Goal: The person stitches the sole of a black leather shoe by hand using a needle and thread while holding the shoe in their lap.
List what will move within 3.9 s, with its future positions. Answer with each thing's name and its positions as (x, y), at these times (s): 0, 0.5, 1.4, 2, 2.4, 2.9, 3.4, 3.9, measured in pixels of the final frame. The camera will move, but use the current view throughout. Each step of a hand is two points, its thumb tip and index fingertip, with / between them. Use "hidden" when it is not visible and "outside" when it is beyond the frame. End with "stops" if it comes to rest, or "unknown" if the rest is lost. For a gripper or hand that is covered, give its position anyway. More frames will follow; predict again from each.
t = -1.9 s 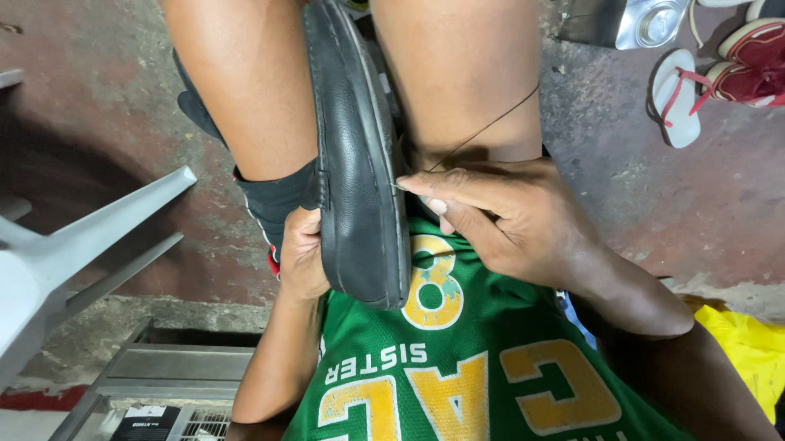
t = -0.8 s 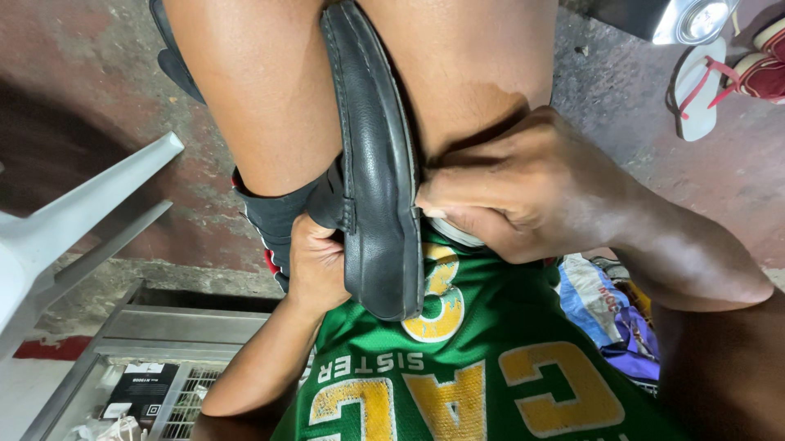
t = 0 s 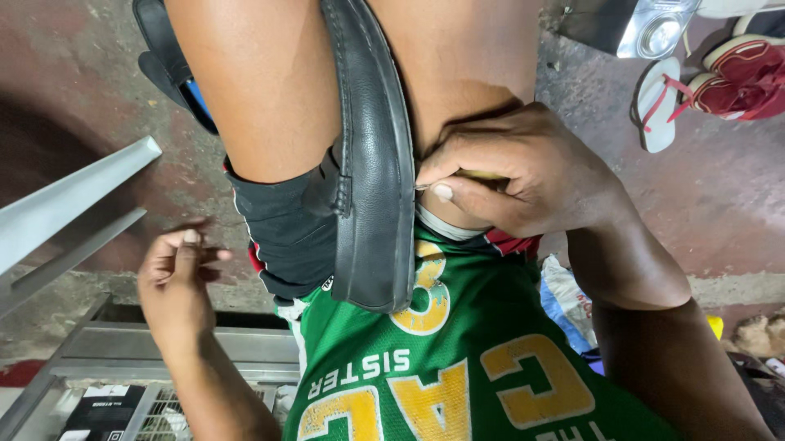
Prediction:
black leather loafer: (372, 157) (371, 158) (367, 159) (366, 159) (367, 153) (391, 156) (391, 156) (393, 138)
stitching awl with yellowish handle: (472, 178) (471, 166) (434, 189) (422, 188) (446, 170) (488, 176) (483, 210) hidden
black thread: (496, 136) (496, 136) (496, 136) (510, 111) (428, 174) (453, 174) (456, 217) (414, 206)
left hand: (186, 230)/(186, 234) (302, 241)/(288, 242) (346, 198)/(360, 192) (347, 201)/(356, 194) (342, 199)/(355, 192) (300, 237)/(282, 223) (414, 202)/(420, 194) (446, 224)/(454, 134)
right hand: (440, 186)/(428, 180) (440, 183)/(430, 175) (453, 191)/(417, 177) (413, 197)/(429, 180) (417, 200)/(476, 170) (481, 181)/(543, 180) (429, 249)/(450, 187) (435, 213)/(438, 194)

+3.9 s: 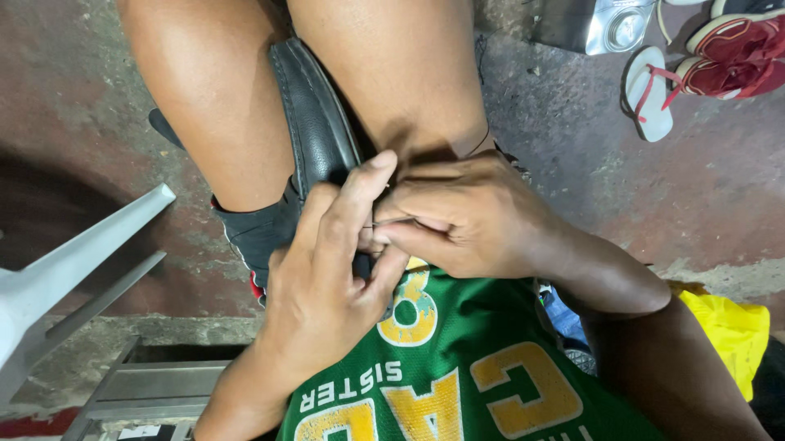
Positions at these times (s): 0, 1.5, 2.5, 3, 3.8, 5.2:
black leather loafer: (329, 169) (333, 193) (325, 172) (329, 183) (339, 186) (338, 213)
stitching awl with yellowish handle: hidden (410, 203) (394, 192) (446, 212) (462, 174) hidden
black thread: (374, 225) (402, 188) (390, 179) (396, 170) (414, 194) (434, 126)
left hand: (400, 240)/(375, 160) (294, 254)/(278, 253) (232, 270)/(220, 282) (307, 239)/(301, 252) (318, 248)/(329, 219) (294, 274)/(334, 223)
right hand: (392, 230)/(392, 212) (357, 246)/(362, 129) (346, 238)/(344, 110) (418, 259)/(417, 142) (439, 191)/(446, 208) (464, 229)/(445, 208)

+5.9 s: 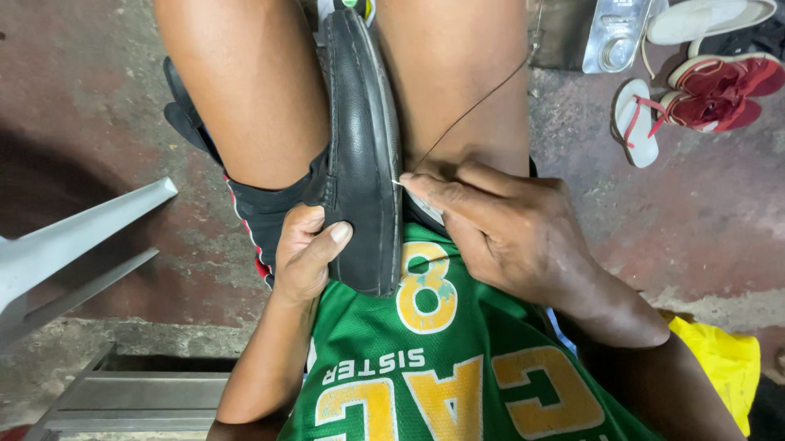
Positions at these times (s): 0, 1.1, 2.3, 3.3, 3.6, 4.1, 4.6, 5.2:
black leather loafer: (362, 159) (366, 153) (370, 151) (374, 144) (372, 144) (372, 157) (359, 150) (365, 153)
stitching awl with yellowish handle: (417, 194) (416, 172) (413, 172) (451, 166) (460, 158) (466, 157) (465, 151) (412, 166)
left hand: (340, 232)/(335, 208) (376, 214)/(379, 194) (385, 218)/(385, 196) (380, 211)/(380, 196) (231, 243)/(252, 255) (336, 227)/(309, 200) (305, 218)/(317, 236) (359, 190)/(367, 171)
right hand: (444, 205)/(414, 175) (442, 181)/(421, 164) (425, 175)/(412, 162) (420, 168)/(423, 162) (432, 168)/(426, 165) (431, 171)/(424, 165) (434, 167)/(415, 161) (464, 169)/(422, 157)

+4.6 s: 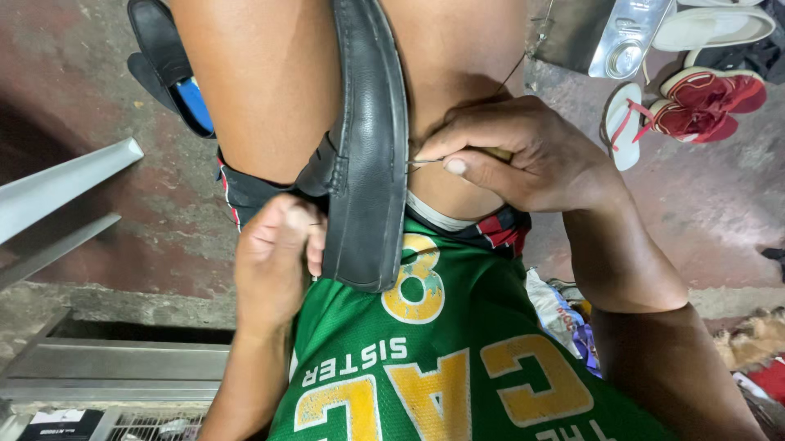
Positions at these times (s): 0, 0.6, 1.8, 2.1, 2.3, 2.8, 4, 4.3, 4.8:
black leather loafer: (368, 141) (373, 144) (378, 142) (381, 127) (381, 127) (381, 127) (382, 116) (388, 112) (381, 140)
stitching awl with yellowish handle: (481, 152) (425, 164) (482, 137) (494, 145) (494, 143) (500, 183) hidden hidden (489, 166)
black thread: (510, 74) (510, 74) (444, 156) (453, 162) (481, 149) (471, 186) (488, 140) (469, 143) (458, 156)
left hand: (300, 208)/(311, 227) (360, 182)/(371, 163) (347, 202)/(365, 185) (281, 219)/(270, 203) (453, 199)/(447, 167) (412, 166)/(410, 151) (476, 204)/(455, 83) (474, 185)/(461, 72) (337, 211)/(307, 175)
right hand: (446, 166)/(426, 157) (479, 170)/(437, 155) (460, 160)/(520, 140) (481, 159)/(527, 151) (475, 171)/(521, 160) (445, 203)/(454, 162) (726, 84)/(691, 64) (491, 186)/(482, 134) (448, 195)/(468, 92)

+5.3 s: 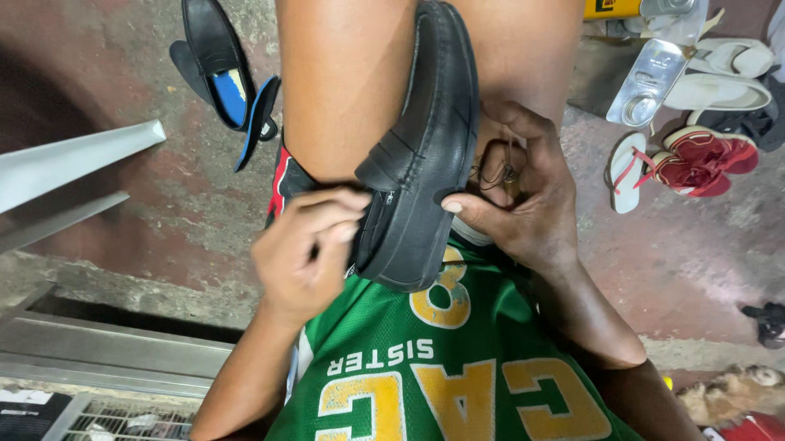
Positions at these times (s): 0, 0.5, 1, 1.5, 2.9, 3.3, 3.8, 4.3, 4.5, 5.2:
black leather loafer: (424, 153) (434, 152) (417, 152) (409, 158) (394, 159) (383, 165) (403, 162) (371, 158) (373, 154) (381, 158)
stitching awl with yellowish handle: (509, 176) (516, 173) (500, 173) (488, 183) (583, 161) (577, 161) (569, 162) (458, 198) (447, 194) (460, 164)
black thread: (491, 181) (496, 167) (309, 232) (469, 161) (524, 162) (526, 116) (530, 147) (567, 87) stops
left hand: (352, 212)/(352, 200) (340, 211)/(335, 228) (322, 221)/(298, 241) (228, 201)/(219, 208) (376, 195)/(398, 181) (372, 223)/(383, 214) (410, 225)/(413, 170) (349, 215)/(368, 168) (351, 215)/(371, 166) (380, 214)/(386, 198)
right hand: (446, 200)/(497, 106) (452, 205)/(499, 114) (440, 198)/(484, 102) (438, 206)/(479, 100) (543, 162)/(542, 178) (415, 180)/(447, 184) (586, 133)/(547, 135) (469, 208)/(458, 180) (461, 204)/(444, 172) (483, 178)/(460, 151)

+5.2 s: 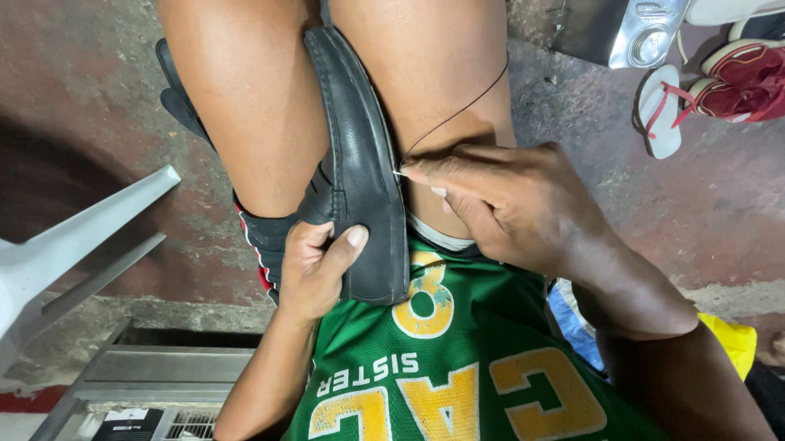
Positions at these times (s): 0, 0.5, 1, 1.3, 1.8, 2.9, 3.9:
black leather loafer: (362, 172) (364, 172) (368, 173) (368, 168) (383, 162) (372, 164) (370, 169)
stitching awl with yellowish handle: (415, 179) (423, 179) (454, 170) (458, 167) (489, 156) (473, 174) (419, 176)
left hand: (362, 233)/(367, 215) (384, 252)/(381, 242) (391, 249)/(386, 244) (340, 251)/(349, 238) (246, 245)/(220, 224) (353, 197)/(372, 185) (365, 199)/(372, 174)
right hand: (443, 188)/(411, 166) (437, 177)/(414, 169) (410, 181)/(419, 177) (420, 171)/(413, 165) (455, 164)/(448, 158) (437, 179)/(422, 165) (411, 195)/(440, 173)

